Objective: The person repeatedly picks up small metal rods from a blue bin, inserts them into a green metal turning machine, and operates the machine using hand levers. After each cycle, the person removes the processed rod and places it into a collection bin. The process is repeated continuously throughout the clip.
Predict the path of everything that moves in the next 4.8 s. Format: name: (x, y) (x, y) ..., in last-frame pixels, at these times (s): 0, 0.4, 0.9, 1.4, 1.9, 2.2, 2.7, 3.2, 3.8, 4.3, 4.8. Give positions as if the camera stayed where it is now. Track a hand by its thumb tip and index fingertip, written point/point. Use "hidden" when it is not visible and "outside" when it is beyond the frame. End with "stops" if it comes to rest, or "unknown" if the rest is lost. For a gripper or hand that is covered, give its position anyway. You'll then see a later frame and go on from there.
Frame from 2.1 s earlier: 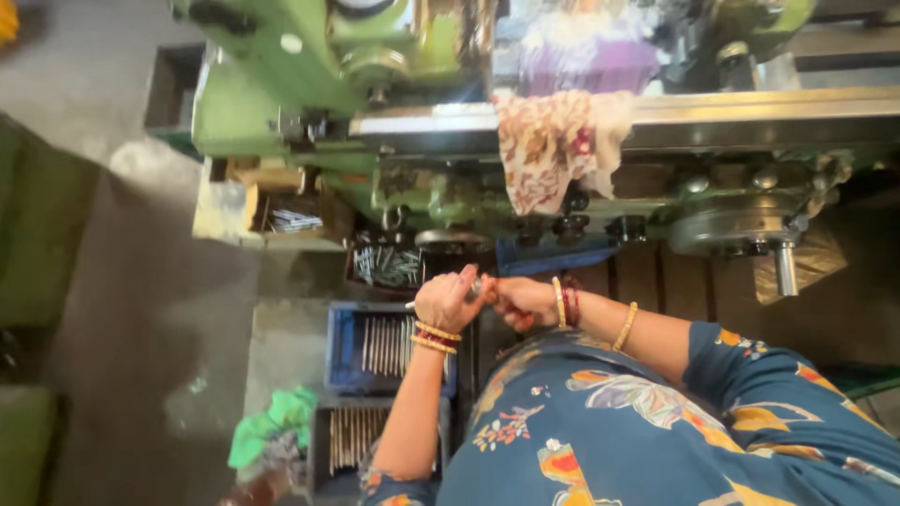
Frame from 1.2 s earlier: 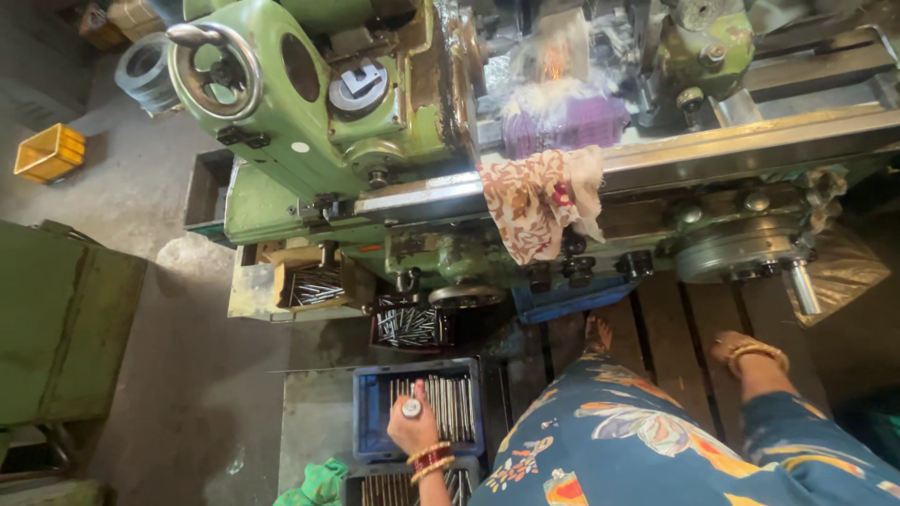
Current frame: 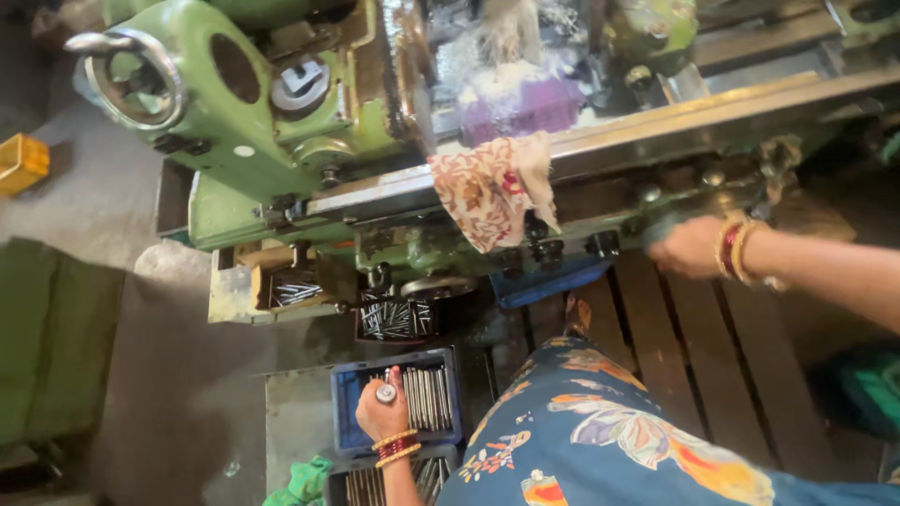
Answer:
slim steel rod: hidden hidden hidden hidden (513, 43) (530, 35) (530, 38) (529, 34) (529, 37) (530, 35) (520, 23)
round metal clamp collar with pin: (385, 394) (410, 371) (449, 348) (468, 72) (506, 30) (507, 17) (502, 20) (502, 18) (500, 21) (500, 20) (488, 15)
small steel hex key: (593, 282) (572, 281) (523, 297) outside outside outside outside outside outside outside (753, 14)
green and steel lever with black knob: hidden hidden outside outside outside outside outside outside outside outside (708, 2)
left hand: (395, 369)/(388, 397) (421, 349)/(409, 374) (462, 331)/(446, 352) (512, 61)/(490, 92) (516, 24)/(526, 37) (514, 12)/(520, 28) (510, 19)/(512, 24) (509, 18)/(509, 23) (506, 22)/(504, 20) (506, 14)/(510, 25) (489, 8)/(496, 18)
right hand: (671, 266)/(668, 261) (561, 287)/(557, 284) (513, 307)/(510, 307) outside outside outside outside outside outside outside (758, 12)/(763, 10)

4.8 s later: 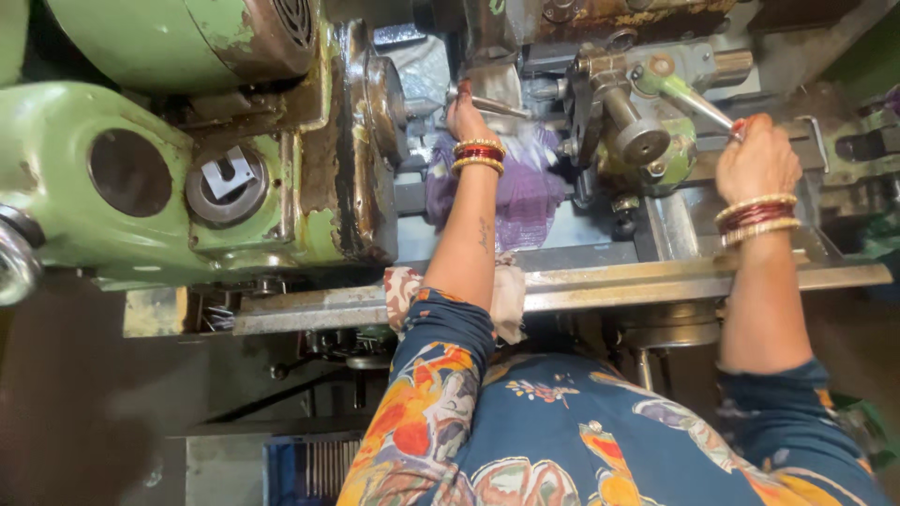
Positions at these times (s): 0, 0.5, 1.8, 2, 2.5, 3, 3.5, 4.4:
slim steel rod: (489, 101) (486, 129) hidden hidden (264, 402) (386, 430) (371, 442) hidden
round metal clamp collar with pin: hidden hidden hidden hidden (233, 388) (388, 409) (375, 417) (537, 327)
small steel hex key: (737, 131) (766, 99) hidden hidden hidden (410, 378) hidden hidden
green and steel lever with black knob: (695, 103) (711, 87) (714, 87) (714, 87) (714, 87) hidden hidden hidden
left hand: (459, 72)/(467, 78) (452, 84)/(462, 84) (533, 154)/(515, 142) (537, 143)/(516, 118) (258, 373)/(245, 371) (403, 396)/(384, 387) (395, 406)/(379, 397) outside
right hand: (743, 131)/(747, 128) (770, 104)/(769, 94) (873, 260)/(891, 250) (766, 251)/(769, 245) (565, 337)/(559, 325) (414, 373)/(414, 382) (402, 400)/(404, 405) (560, 323)/(561, 325)

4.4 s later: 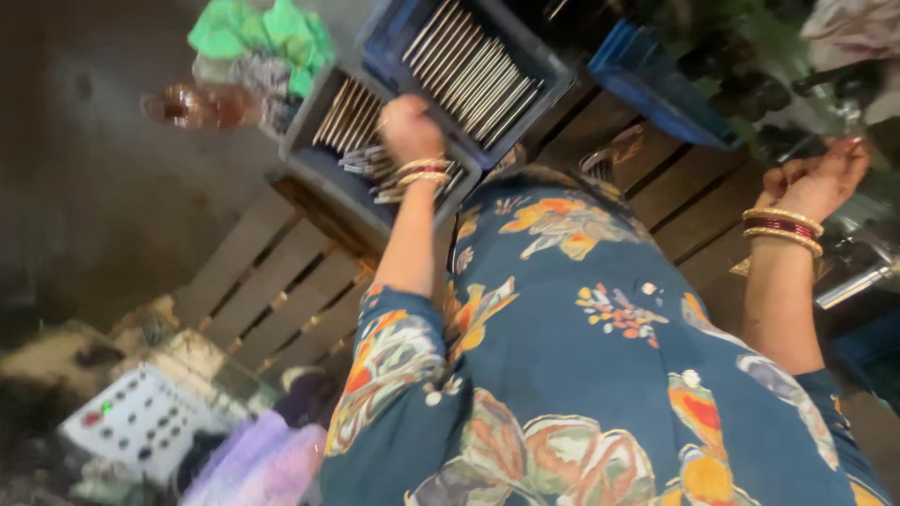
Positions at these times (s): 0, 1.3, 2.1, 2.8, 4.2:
slim steel rod: hidden (630, 70) (595, 107) (599, 67) hidden
round metal clamp collar with pin: (848, 118) (657, 40) (649, 44) (629, 106) (468, 42)
small steel hex key: hidden hidden (667, 60) (622, 105) (784, 231)
left hand: (419, 108)/(422, 103) (646, 58)/(668, 16) (654, 57)/(660, 36) (661, 112)/(634, 104) (507, 22)/(466, 52)
right hand: (847, 141)/(833, 144) (672, 60)/(646, 77) (682, 70)/(677, 69) (629, 95)/(610, 136) (795, 213)/(789, 209)

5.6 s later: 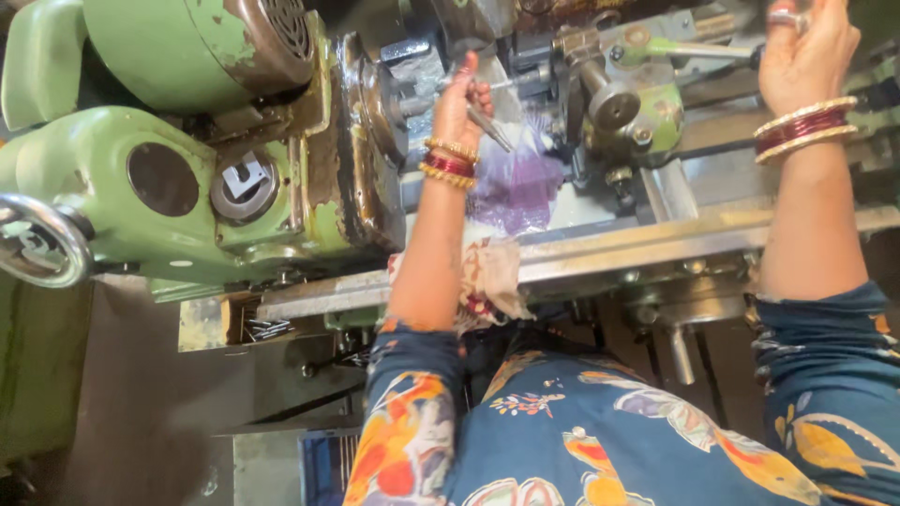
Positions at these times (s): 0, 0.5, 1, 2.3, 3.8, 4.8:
slim steel rod: (494, 87) (494, 87) (494, 87) (494, 87) (494, 87) (481, 117)
slim steel rod: (487, 126) (503, 120) (498, 114) (499, 111) (498, 111) (481, 99)
round metal clamp collar with pin: (450, 87) (467, 101) (461, 98) (463, 94) (472, 87) (445, 102)
small steel hex key: (786, 17) (750, 66) (750, 67) (757, 62) (762, 64) (762, 54)
left hand: (467, 56)/(479, 62) (479, 83)/(484, 87) (471, 80)/(472, 81) (472, 84)/(473, 79) (484, 72)/(491, 78) (446, 82)/(453, 81)
right hand: (781, 25)/(788, 2) (756, 66)/(749, 64) (758, 71)/(749, 62) (764, 63)/(752, 59) (773, 66)/(763, 65) (772, 61)/(763, 55)

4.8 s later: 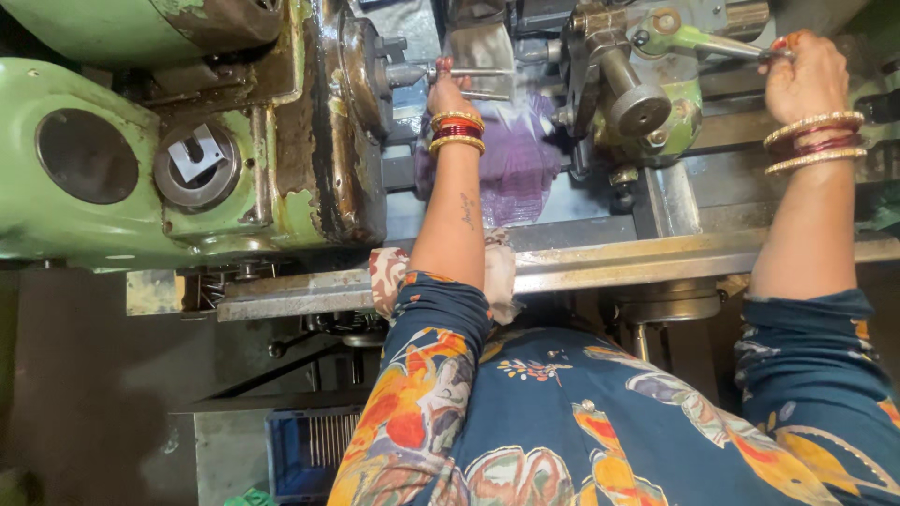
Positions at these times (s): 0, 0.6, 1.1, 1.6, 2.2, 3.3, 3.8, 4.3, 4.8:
slim steel rod: (475, 96) (471, 90) (392, 188) (281, 325) (379, 410) (377, 458) hidden hidden hidden
slim steel rod: hidden hidden hidden hidden hidden hidden hidden (300, 481) (411, 429)
round metal clamp collar with pin: hidden (434, 87) (354, 176) (242, 299) (383, 393) (497, 295) (506, 308) (464, 337) (400, 385)
small steel hex key: (780, 55) (815, 81) hidden hidden (407, 372) hidden hidden hidden (462, 425)
green and steel lever with black knob: (719, 45) (727, 50) (749, 52) stops
left hand: (436, 48)/(444, 47) (433, 49)/(440, 42) (534, 113)/(513, 100) (273, 313)/(250, 291) (395, 385)/(376, 375) (402, 435)/(381, 434) outside (303, 474)/(295, 467) (408, 394)/(401, 371)
right hand: (789, 64)/(781, 55) (818, 85)/(810, 75) (799, 245)/(809, 238) (625, 292)/(627, 281) (409, 360)/(410, 370) (520, 287)/(523, 275) (529, 299)/(536, 297) (487, 327)/(491, 336) (426, 375)/(427, 390)

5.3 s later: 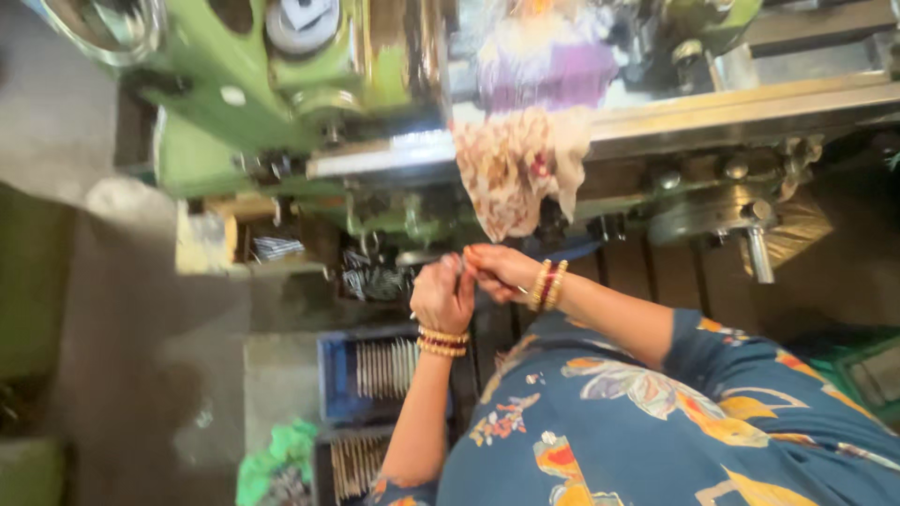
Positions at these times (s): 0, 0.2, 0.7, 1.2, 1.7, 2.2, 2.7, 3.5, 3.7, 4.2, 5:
slim steel rod: (435, 299) (432, 282) (433, 276) hidden hidden hidden hidden hidden hidden outside outside
round metal clamp collar with pin: (461, 271) (467, 266) (466, 273) (369, 348) (363, 363) (361, 373) (396, 338) (521, 176) (548, 7) outside outside
small steel hex key: (517, 288) (491, 264) (554, 263) (609, 262) (656, 262) (652, 285) (573, 272) (708, 92) outside outside outside
left hand: (471, 268)/(458, 260) (483, 260)/(464, 258) (481, 256)/(456, 271) (378, 319)/(376, 347) (372, 337)/(368, 364) (373, 346)/(367, 375) (411, 315)/(400, 340) (554, 143)/(521, 163) outside outside outside
right hand: (470, 253)/(478, 264) (480, 254)/(491, 274) (506, 231)/(504, 253) (678, 255)/(684, 259) (645, 256)/(642, 259) (635, 274)/(635, 276) (560, 275)/(558, 275) (699, 99)/(690, 95) outside outside outside

